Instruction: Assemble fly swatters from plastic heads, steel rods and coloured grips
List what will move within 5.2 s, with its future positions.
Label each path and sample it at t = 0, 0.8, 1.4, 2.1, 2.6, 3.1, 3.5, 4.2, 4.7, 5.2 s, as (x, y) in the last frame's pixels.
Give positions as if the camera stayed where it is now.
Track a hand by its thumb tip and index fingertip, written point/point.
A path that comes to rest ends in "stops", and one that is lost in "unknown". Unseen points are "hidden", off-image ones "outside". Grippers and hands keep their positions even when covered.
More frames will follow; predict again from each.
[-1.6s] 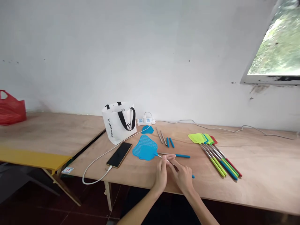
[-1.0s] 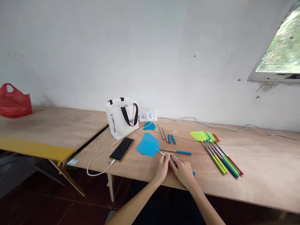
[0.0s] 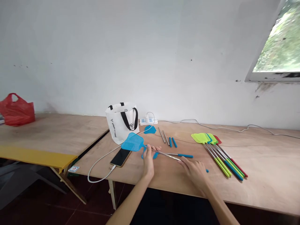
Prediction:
blue fly swatter: (162, 153) (155, 147) (164, 156) (165, 160) stops
left hand: (149, 145)/(154, 152) (149, 143)/(157, 145) (166, 154)/(172, 154) (176, 166)/(178, 169) (175, 169)/(176, 172) stops
right hand: (180, 162)/(181, 164) (193, 161)/(192, 162) (177, 163)/(174, 159) (179, 163)/(174, 161) (178, 165)/(174, 166) (178, 165)/(173, 166) (177, 164)/(175, 167) (178, 165)/(174, 166) stops

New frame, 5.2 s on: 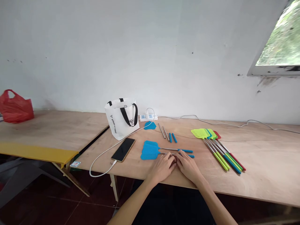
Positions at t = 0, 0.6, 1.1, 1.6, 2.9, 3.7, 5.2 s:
blue fly swatter: (166, 154) (165, 154) (165, 153) (166, 153) (202, 146) (201, 146) (205, 146)
blue fly swatter: (167, 149) (166, 151) (166, 151) (167, 150) (205, 145) (205, 146) (208, 146)
right hand: (178, 159)/(174, 158) (178, 158)/(174, 157) (177, 157)/(175, 158) (178, 157)/(176, 157) (209, 152)/(206, 151) (208, 153)/(204, 147) (212, 152)/(210, 150)

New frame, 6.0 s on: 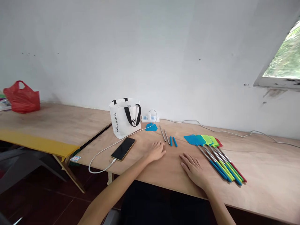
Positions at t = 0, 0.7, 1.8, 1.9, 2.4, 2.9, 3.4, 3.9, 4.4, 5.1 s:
stack of blue swatter heads: (151, 127) (151, 126) (142, 151) stops
steel rod: (163, 134) (163, 134) (161, 150) (161, 151) (167, 160) (167, 162) (166, 161) (167, 159) (164, 160) (171, 156)
steel rod: (167, 136) (167, 136) (166, 153) (166, 153) (173, 164) (171, 164) (171, 161) (170, 158) (167, 158) (172, 155)
blue grip: (171, 141) (171, 141) (172, 160) (172, 160) (179, 165) (181, 163) (185, 161) (196, 160) stops
blue grip: (175, 142) (175, 142) (177, 160) (177, 160) (180, 162) (185, 161) (187, 161) (199, 160) stops
left hand: (164, 152)/(164, 148) (159, 132)/(156, 126) (153, 163)/(150, 156) (152, 159)/(150, 154) (169, 163)/(173, 161) (174, 166)/(169, 162) (167, 161)/(172, 160) (166, 158)/(165, 157) (149, 152)/(147, 148) (148, 153)/(150, 145)
right hand: (182, 164)/(180, 157) (178, 152)/(176, 148) (165, 165)/(161, 157) (166, 165)/(160, 156) (181, 162)/(176, 159) (183, 163)/(177, 159) (186, 161)/(180, 156) (198, 160)/(194, 157) (180, 163)/(178, 154) (182, 161)/(176, 159)

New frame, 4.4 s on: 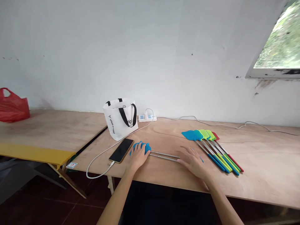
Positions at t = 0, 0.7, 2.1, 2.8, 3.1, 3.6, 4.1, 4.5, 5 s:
stack of blue swatter heads: (140, 149) (142, 148) (139, 157) (144, 146) stops
steel rod: (164, 157) (170, 153) (167, 157) (166, 156) (166, 157) (170, 159) (160, 157) stops
blue grip: (195, 155) (196, 157) (196, 157) (196, 157) (196, 157) (195, 155) (193, 153) (191, 153) (179, 155)
left hand: (148, 151)/(146, 147) (148, 152)/(148, 144) (143, 164)/(144, 156) (146, 153)/(148, 144) (144, 150)/(147, 144) (165, 160)/(171, 156) (162, 157)/(164, 157) (164, 157)/(165, 157) (165, 156)/(168, 156)
right hand: (180, 159)/(177, 151) (181, 157)/(176, 155) (179, 158)/(174, 158) (179, 159)/(174, 159) (178, 159)/(173, 159) (196, 155)/(196, 154) (193, 154)/(192, 153) (193, 153)/(193, 153) (184, 156)/(181, 158)

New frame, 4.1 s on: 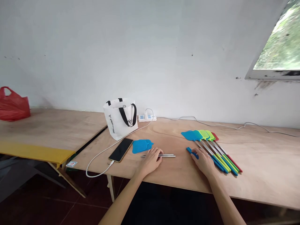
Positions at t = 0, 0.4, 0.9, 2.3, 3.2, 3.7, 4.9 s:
blue grip: (192, 153) (190, 153) (178, 155) (175, 158) stops
blue grip: (196, 155) (196, 155) (196, 155) (195, 152) (185, 154) (181, 156) (175, 153)
left hand: (162, 157)/(164, 157) (164, 157)/(165, 157) (164, 156)/(167, 156) (168, 162)/(167, 161) (165, 155)/(166, 157) (166, 157)/(167, 158) (158, 156)/(166, 154)
right hand: (192, 154)/(192, 153) (192, 153)/(192, 153) (183, 156)/(181, 157) (189, 154)/(186, 149) (185, 155)/(184, 155) (181, 158)/(179, 159) (179, 158)/(175, 156)

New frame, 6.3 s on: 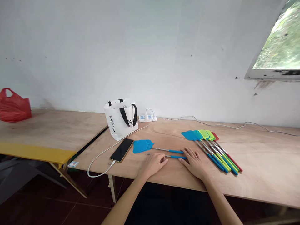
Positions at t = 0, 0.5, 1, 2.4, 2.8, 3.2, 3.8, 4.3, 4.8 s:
stack of blue swatter heads: (143, 146) (143, 146) (143, 146) (145, 143) (144, 139) (146, 139) (149, 139) (152, 141) (151, 141)
steel rod: (162, 150) (162, 150) (162, 150) (165, 154) (165, 153) (163, 156) (177, 150) (175, 152) (173, 154)
steel rod: (160, 156) (160, 156) (160, 156) (162, 160) stops
blue grip: (176, 151) (176, 151) (176, 151) (179, 155) (180, 154) (182, 158) (200, 167) (198, 169) (196, 172)
left hand: (167, 160)/(163, 163) (167, 160)/(163, 164) (167, 159)/(163, 163) (144, 145)/(140, 137) (145, 137)/(141, 134) (147, 137)/(143, 134) (150, 138)/(148, 135) (153, 141)/(152, 137) (153, 141)/(151, 137)
right hand: (180, 159)/(180, 151) (180, 159)/(181, 151) (180, 159)/(181, 151) (183, 156)/(178, 155) (183, 155)/(176, 153) (167, 166)/(164, 163) (180, 155)/(173, 147) (177, 155)/(170, 148) (175, 157)/(169, 150)

